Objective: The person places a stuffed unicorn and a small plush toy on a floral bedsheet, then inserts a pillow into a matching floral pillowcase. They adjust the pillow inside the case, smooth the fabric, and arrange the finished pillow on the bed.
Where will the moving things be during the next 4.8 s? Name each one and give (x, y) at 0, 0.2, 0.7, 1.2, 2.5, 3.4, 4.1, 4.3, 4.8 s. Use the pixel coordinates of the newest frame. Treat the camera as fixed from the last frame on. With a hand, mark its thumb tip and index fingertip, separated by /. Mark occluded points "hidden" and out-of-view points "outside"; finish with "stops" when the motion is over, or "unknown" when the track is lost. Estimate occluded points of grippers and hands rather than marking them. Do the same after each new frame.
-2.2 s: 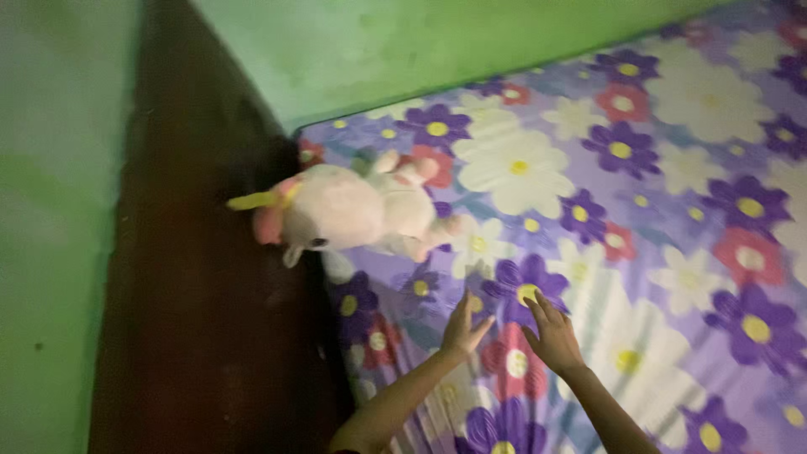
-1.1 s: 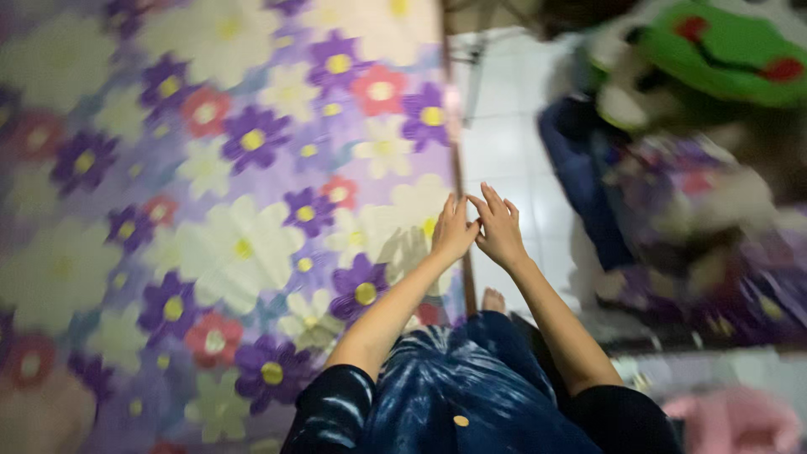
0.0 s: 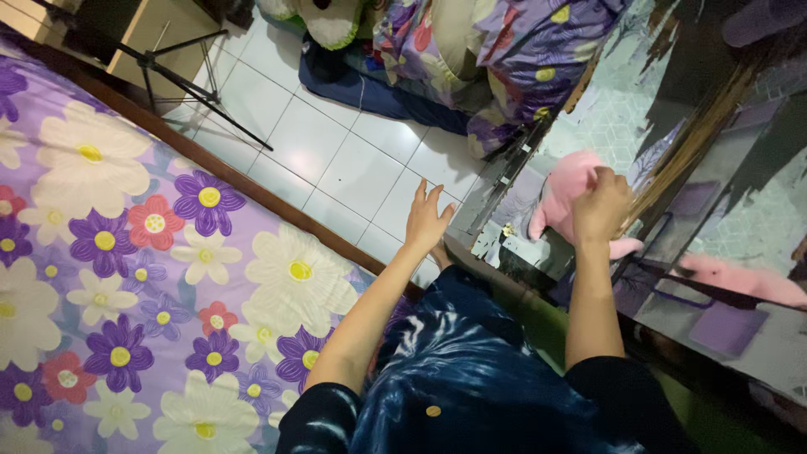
small pink dolphin plush: (570, 199) (539, 186) (410, 180) (287, 242) outside outside outside outside outside
left hand: (452, 207)/(441, 186) (458, 209)/(443, 188) (423, 205)/(385, 172) (300, 240)/(279, 243) outside outside outside outside outside
right hand: (591, 179)/(595, 168) (559, 170)/(551, 162) (432, 174)/(420, 169) (350, 257)/(308, 227) outside outside outside outside outside

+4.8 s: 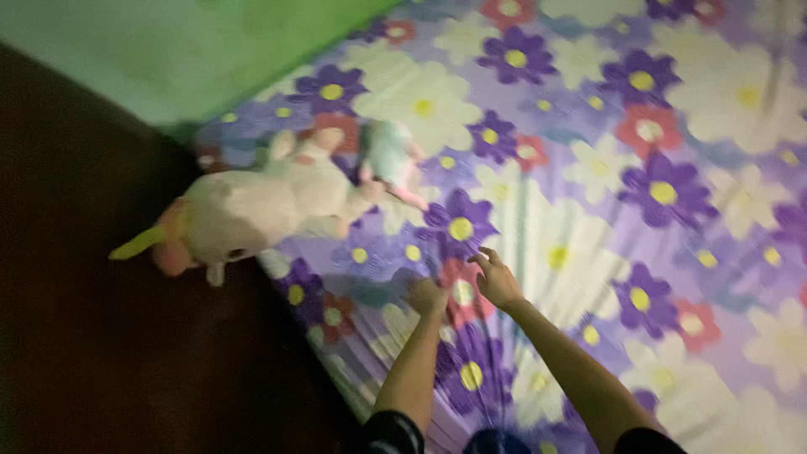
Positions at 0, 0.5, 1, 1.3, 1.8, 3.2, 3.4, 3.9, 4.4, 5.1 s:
left hand: (448, 282)/(434, 286) (600, 373)/(588, 357) outside outside outside outside outside outside outside outside
right hand: (482, 276)/(471, 259) (642, 369)/(648, 349) outside outside outside outside outside outside outside outside

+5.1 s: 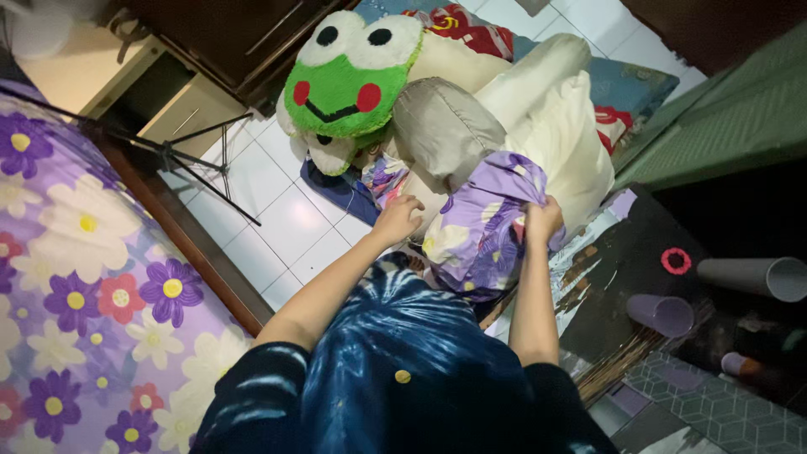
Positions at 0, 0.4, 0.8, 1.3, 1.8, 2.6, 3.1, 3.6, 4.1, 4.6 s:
cream pillow: (545, 154) (481, 143) (274, 149) (165, 206) (159, 217) (43, 307) (48, 345) (94, 343) (55, 345) (17, 388)
purple floral pillowcase: (485, 224) (411, 205) (281, 249) (173, 290) (166, 294) outside (4, 402) (35, 403) outside outside
left hand: (419, 221)/(421, 208) (400, 218)/(371, 169) (300, 245)/(270, 210) (191, 284)/(175, 258) (182, 290)/(167, 270) (18, 390)/(12, 390) (84, 419)/(66, 413) (34, 431)/outside outside (69, 370)/(7, 377)
right hand: (526, 205)/(536, 198) (465, 182)/(470, 170) (335, 207)/(337, 194) (264, 263)/(265, 243) (258, 272)/(261, 251) (158, 357)/(150, 345) (153, 292)/(162, 287) (212, 290)/(242, 264) (216, 250)/(233, 246) (139, 340)/(128, 302)

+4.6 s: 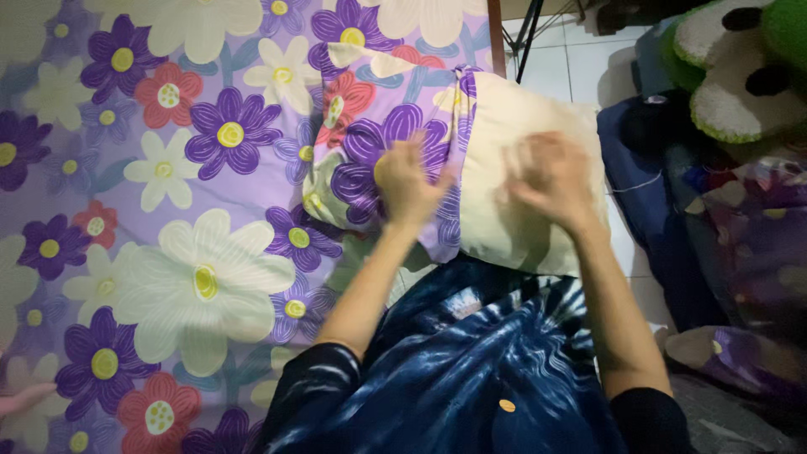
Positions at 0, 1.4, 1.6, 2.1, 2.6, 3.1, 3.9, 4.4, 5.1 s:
cream pillow: (511, 174) (514, 188) (517, 198) (511, 209) (509, 212) (513, 220) stops
purple floral pillowcase: (385, 151) (360, 165) (361, 160) (362, 167) (368, 173) (372, 173) (379, 173) (381, 183) (383, 183)
left hand: (455, 167)/(418, 132) (403, 82)/(402, 72) (432, 98)/(439, 86) (440, 129)/(445, 110) (419, 123)/(413, 111) (456, 138)/(457, 132) (436, 139)/(441, 122) (461, 146)/(441, 114) (456, 140)/(448, 144)
right hand: (510, 186)/(532, 141) (470, 170)/(473, 133) (452, 194)/(462, 159) (456, 165)/(476, 165) (435, 167)/(462, 148) (446, 203)/(439, 178) (444, 171)/(451, 157) (446, 179)/(448, 166) (444, 180)/(451, 175)

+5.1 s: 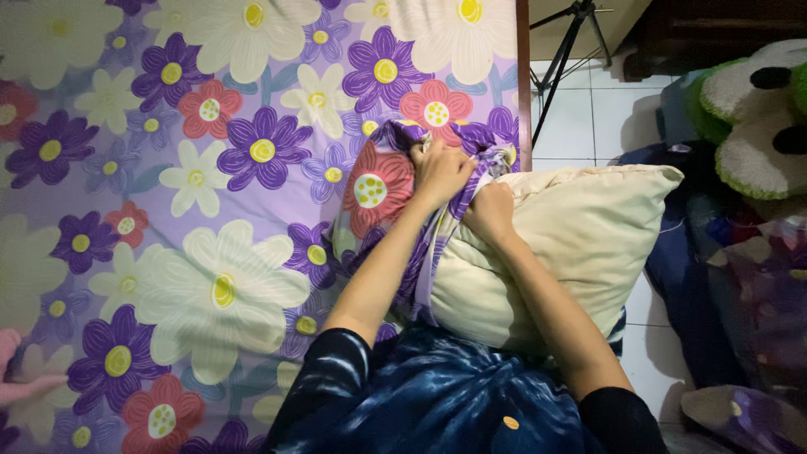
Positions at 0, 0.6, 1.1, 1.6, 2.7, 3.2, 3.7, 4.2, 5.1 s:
cream pillow: (530, 246) (530, 248) (539, 240) (527, 235) (540, 239) (538, 238) (538, 240) (534, 227) (560, 215)
purple floral pillowcase: (401, 202) (417, 206) (428, 213) (417, 217) (429, 213) (433, 208) (431, 215) (431, 190) (466, 147)
left hand: (476, 164)/(467, 167) (410, 133)/(396, 104) (406, 135)/(408, 135) (391, 139)/(390, 143) (403, 137)/(409, 140) (407, 150)/(397, 142) (393, 188)/(388, 181) (390, 188)/(367, 165) (447, 207)/(415, 190)
right hand: (461, 202)/(469, 197) (496, 178)/(494, 169) (503, 166)/(505, 153) (469, 186)/(458, 172) (478, 154)/(479, 150) (500, 159)/(494, 160) (497, 156)/(494, 164) (458, 224)/(451, 200) (493, 231)/(513, 168)

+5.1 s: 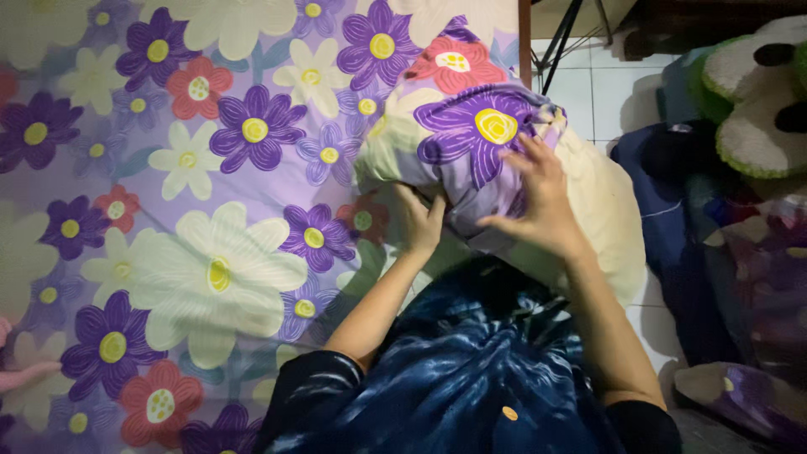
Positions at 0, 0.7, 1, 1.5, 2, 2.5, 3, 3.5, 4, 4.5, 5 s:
cream pillow: (555, 202) (542, 192) (539, 177) (544, 194) (545, 191) (541, 187) (534, 190) (526, 194) (530, 196) (533, 185) (520, 182)
purple floral pillowcase: (460, 132) (449, 126) (438, 115) (441, 117) (450, 111) (433, 110) (423, 117) (418, 107) (430, 116) (437, 103) (442, 88)
left hand: (441, 195)/(409, 178) (501, 210)/(458, 135) (463, 161)/(464, 155) (498, 205)/(495, 176) (491, 200)/(502, 173) (467, 202)/(451, 147) (423, 182)/(398, 162) (401, 168)/(403, 147) (444, 185)/(437, 159) (457, 194)/(463, 171) (460, 193)/(441, 173)
right hand: (488, 218)/(508, 154) (503, 244)/(503, 179) (490, 204)/(513, 145) (496, 164)/(513, 146) (511, 155)/(524, 139) (486, 178)/(499, 151) (440, 217)/(428, 178) (426, 217)/(413, 186) (435, 214)/(430, 185) (483, 156)/(492, 147) (466, 154)/(481, 143)

